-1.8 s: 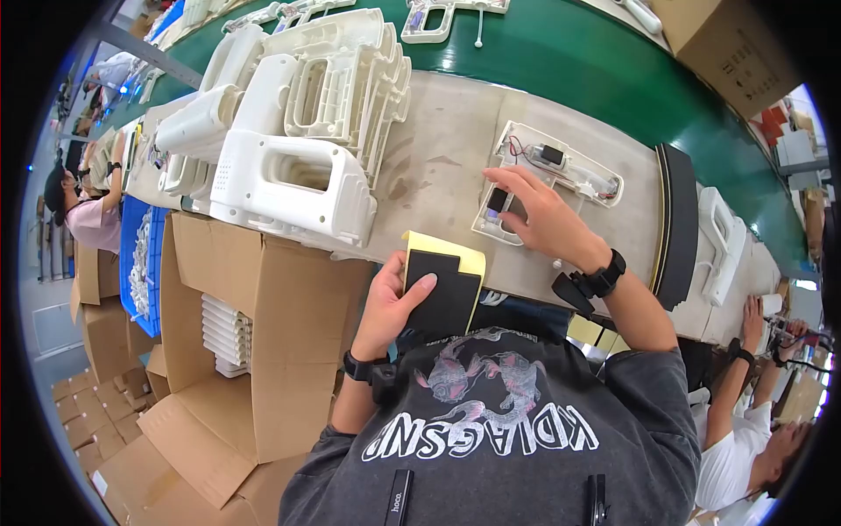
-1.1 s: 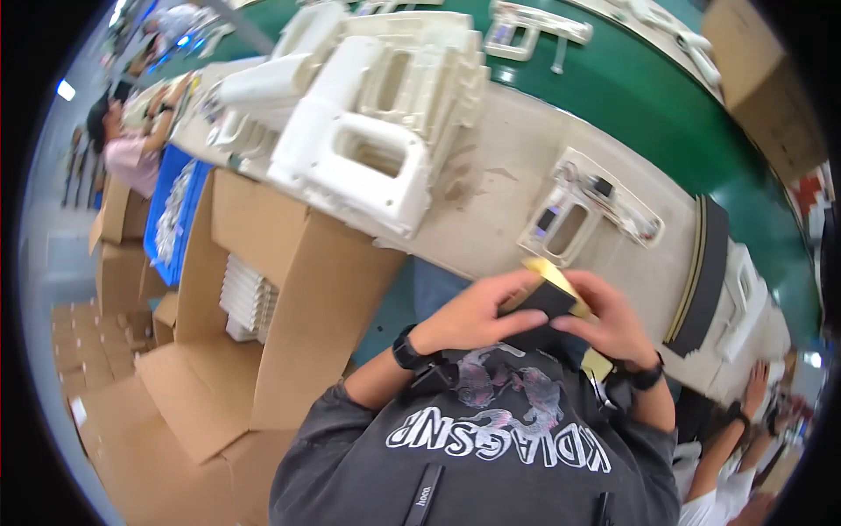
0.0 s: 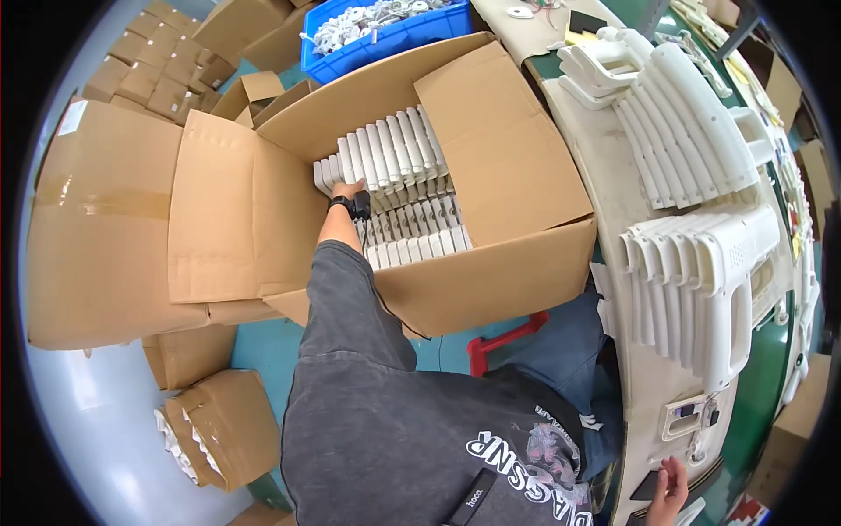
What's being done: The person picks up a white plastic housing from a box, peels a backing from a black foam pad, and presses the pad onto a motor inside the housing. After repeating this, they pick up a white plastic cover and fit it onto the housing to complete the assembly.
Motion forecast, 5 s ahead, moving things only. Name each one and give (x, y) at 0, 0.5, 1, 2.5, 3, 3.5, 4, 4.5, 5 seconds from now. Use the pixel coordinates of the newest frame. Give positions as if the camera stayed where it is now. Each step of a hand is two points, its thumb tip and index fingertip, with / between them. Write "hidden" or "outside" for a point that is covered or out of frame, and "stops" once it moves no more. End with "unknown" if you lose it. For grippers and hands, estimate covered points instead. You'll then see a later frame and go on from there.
black foam pad sheet with yellow backing: (645, 485) (645, 485) (645, 485) (645, 485) (645, 485) (645, 485) (657, 473) (653, 407) (613, 404)
white plastic housing with motor: (695, 419) (695, 419) (695, 419) (692, 415) (693, 412) (677, 488) outside hidden hidden
white plastic housing with motor: (770, 275) (770, 275) (770, 275) (770, 275) (770, 275) (770, 275) (770, 275) (770, 275) (771, 306)
white plastic cover: (326, 172) (312, 157) (441, 223) (711, 421) (708, 419) (688, 494) outside outside outside
left hand: (366, 179)/(353, 192) (316, 181)/(309, 184) (303, 393)/(341, 262) (705, 390)/(729, 372) (705, 398)/(728, 374) (711, 447)/(725, 420) (644, 473)/(690, 441) (647, 415)/(649, 400) (610, 413)/(615, 398)
right hand: (664, 472)/(670, 458) (666, 461)/(673, 444) (710, 513)/(757, 492) (686, 442)/(714, 431) (692, 440)/(716, 424) outside/(680, 521) outside (735, 461)/(747, 456) (747, 306)/(753, 309)

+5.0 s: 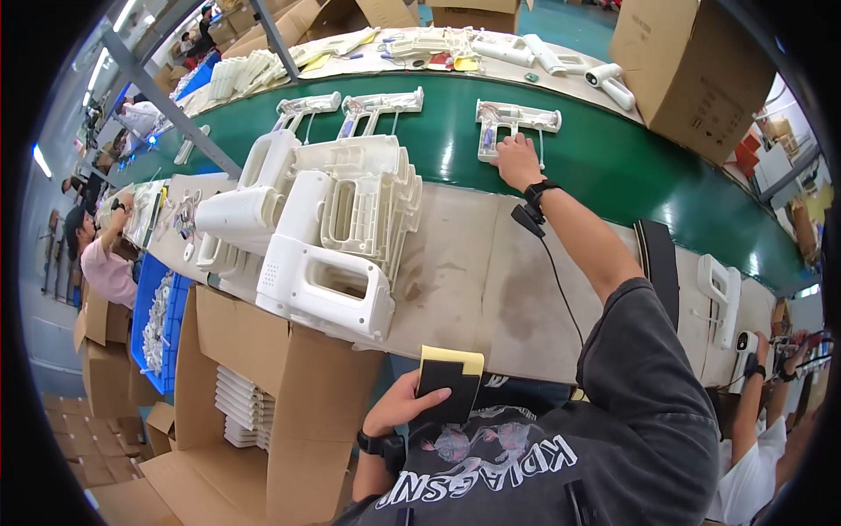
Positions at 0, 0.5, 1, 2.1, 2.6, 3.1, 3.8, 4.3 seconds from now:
black foam pad sheet with yellow backing: (449, 383) (458, 378) (471, 392) (481, 382) (483, 379) (475, 401) (470, 399) (489, 390)
white plastic housing with motor: (511, 125) (522, 175) (530, 289) stops
small black foam pad: hidden hidden hidden hidden (472, 349) (506, 310) (496, 314) (496, 314)
left hand: (449, 393)/(453, 375) (451, 386)/(458, 363) (460, 398)/(472, 376) (484, 390)/(490, 374) (487, 377)/(492, 365) (475, 415)/(481, 397) (470, 406)/(476, 388) (490, 403)/(496, 379)
right hand: (493, 162)/(501, 154) (507, 249)/(516, 239) (501, 357)/(509, 349) (544, 268)/(542, 252) (530, 311)/(526, 287) (516, 321)/(500, 310) (530, 316)/(508, 307) (536, 334)/(527, 325)

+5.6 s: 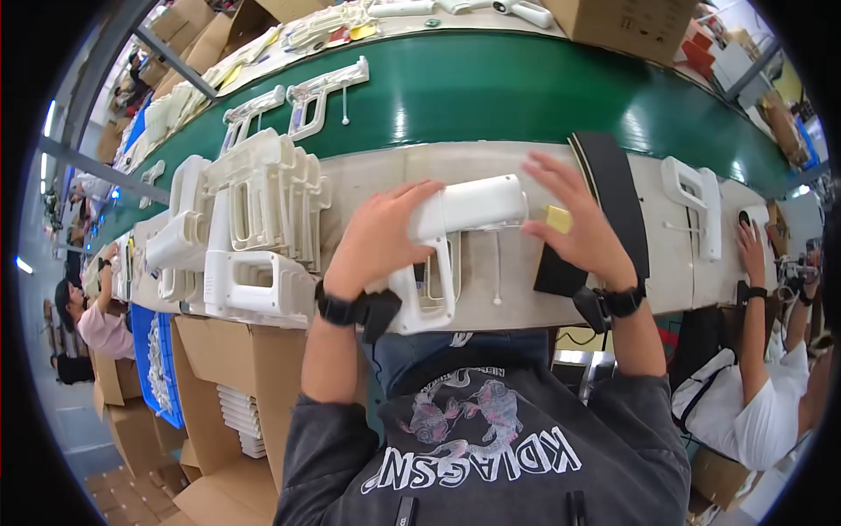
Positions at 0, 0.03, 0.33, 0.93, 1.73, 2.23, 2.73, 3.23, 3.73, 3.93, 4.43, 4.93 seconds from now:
black foam pad sheet with yellow backing: (559, 260) (559, 260) (559, 260) (559, 260) (559, 260) (559, 260) (559, 260) (554, 247) (442, 274) (413, 305) (374, 341) (383, 323)
white plastic housing with motor: (440, 245) (440, 245) (465, 229) (464, 232) (463, 235) (492, 245) (698, 185) (689, 211) hidden hidden hidden hidden
white plastic housing with motor: (319, 95) (319, 95) (319, 95) (319, 95) (319, 95) (319, 95) (319, 95) (319, 95) (319, 95) (319, 95) (380, 79) (376, 75)
white plastic cover: (444, 226) (449, 226) (463, 218) (462, 222) (463, 225) (499, 235) (699, 181) (692, 209) (704, 212) (695, 206) stops
left hand: (426, 255)/(437, 183) (430, 247)/(446, 180) (447, 235)/(466, 178) (446, 238)/(468, 183) (444, 249)/(469, 188) (468, 261)/(499, 183) (550, 234)/(531, 204) (541, 261)/(518, 206) (414, 284)/(395, 255) (393, 295)/(380, 270) (384, 348)/(374, 315) (385, 337)/(386, 304)
right hand: (544, 209)/(546, 160) (536, 215)/(535, 165) (528, 224)/(521, 176) (528, 229)/(522, 181) (517, 219)/(514, 189) (555, 245)/(538, 203) (726, 251)/(714, 236) (703, 255)/(695, 250) (702, 251)/(710, 252) (585, 190)/(583, 185) (357, 122)/(356, 111) (366, 126)/(367, 117)

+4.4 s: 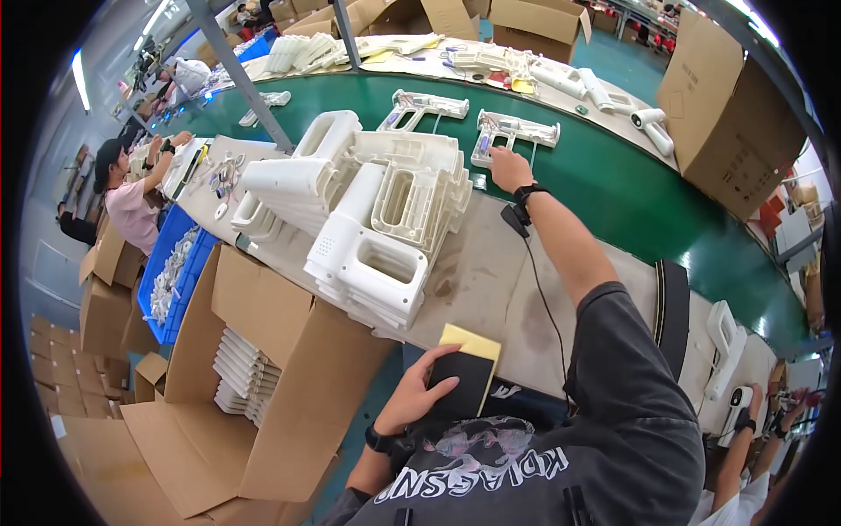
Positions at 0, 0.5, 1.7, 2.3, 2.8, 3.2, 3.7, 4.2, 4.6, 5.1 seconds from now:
black foam pad sheet with yellow backing: (461, 372) (478, 360) (520, 333) (507, 345) (506, 351) (505, 354) (486, 368) (487, 375) (534, 377) (634, 346)
white plastic housing with motor: (511, 134) (525, 134) (554, 292) stops
small black foam pad: hidden hidden (541, 329) (549, 301) (560, 276) stops
small black foam pad: hidden hidden hidden hidden hidden (520, 340) (538, 313) (524, 318) stops
left hand: (461, 381)/(461, 348) (467, 371)/(478, 343) (509, 346)/(501, 331) (493, 365)/(486, 347) (495, 366)/(490, 350) (502, 363)/(497, 348) (470, 384)/(474, 363) (472, 390)/(478, 361) (511, 398)/(527, 353) (353, 237)/(321, 200)
right hand: (491, 166)/(493, 156) (511, 179)/(515, 172) (563, 343)/(564, 325) (550, 311)/(547, 294) (559, 283)/(560, 268) (526, 353)/(522, 334) (545, 323)/(536, 308) (545, 326)/(518, 311) (557, 373)/(547, 341) (654, 330)/(656, 308)

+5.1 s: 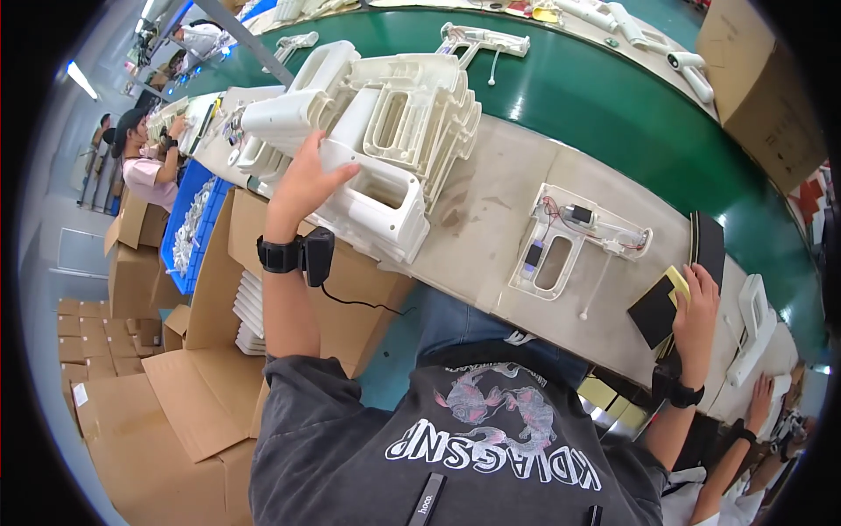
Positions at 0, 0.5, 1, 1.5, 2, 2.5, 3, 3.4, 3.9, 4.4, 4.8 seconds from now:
white plastic cover: (398, 112) (417, 89) (589, 184) (577, 214) (599, 194) (589, 218) (545, 252) (547, 253) (550, 252) (552, 252) (536, 232)
left hand: (351, 164)/(319, 129) (432, 123)/(401, 97) (526, 211)/(534, 178) (528, 226)/(528, 208) (595, 185)/(579, 124) (572, 222)/(575, 175) (536, 256)/(515, 201) (539, 274)/(517, 214) (535, 281)/(519, 219) (537, 280)/(521, 217) (525, 263)/(506, 199)
right hand: (684, 293)/(688, 268) (636, 298)/(637, 272) (652, 255)/(689, 217) (631, 249)/(646, 201) (660, 230)/(670, 177) (656, 242)/(669, 187) (642, 266)/(652, 226) (640, 268)/(651, 225) (640, 276)/(646, 230) stops

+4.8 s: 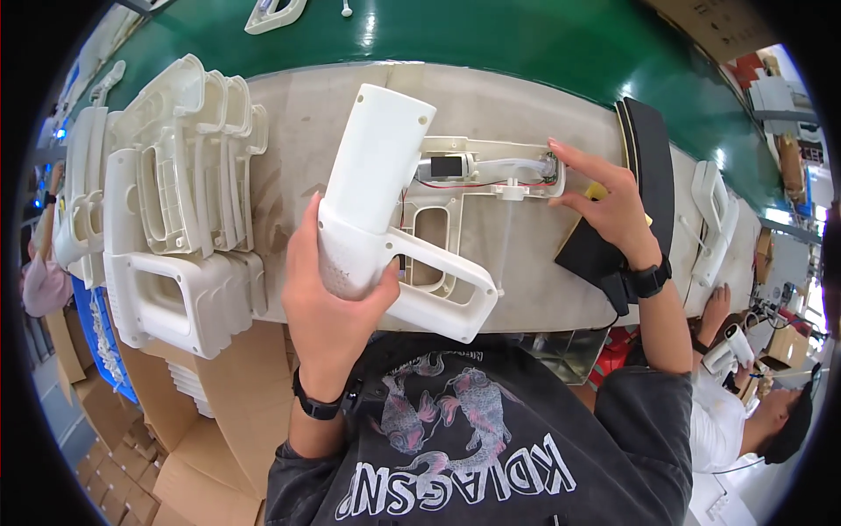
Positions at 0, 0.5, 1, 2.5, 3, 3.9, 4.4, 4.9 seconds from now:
white plastic housing with motor: (460, 181) (481, 187) (481, 187) (463, 196) (460, 198) (458, 191) (491, 340) (526, 398)
white plastic cover: (385, 213) (375, 214) (479, 182) (462, 182) (458, 184) (455, 176) (497, 327) (534, 388)
left hand: (386, 266)/(320, 196) (373, 266)/(311, 186) (435, 212)/(463, 106) (431, 205)/(464, 132) (427, 203)/(463, 132) (426, 210)/(443, 131) (433, 359)/(457, 287) (467, 401)/(510, 347)
right hand: (563, 202)/(554, 143) (584, 196)/(585, 131) (577, 177)/(583, 98) (537, 202)/(541, 137) (521, 130)/(510, 121) (509, 106)/(506, 122) (526, 358)/(541, 280) (554, 420)/(592, 363)

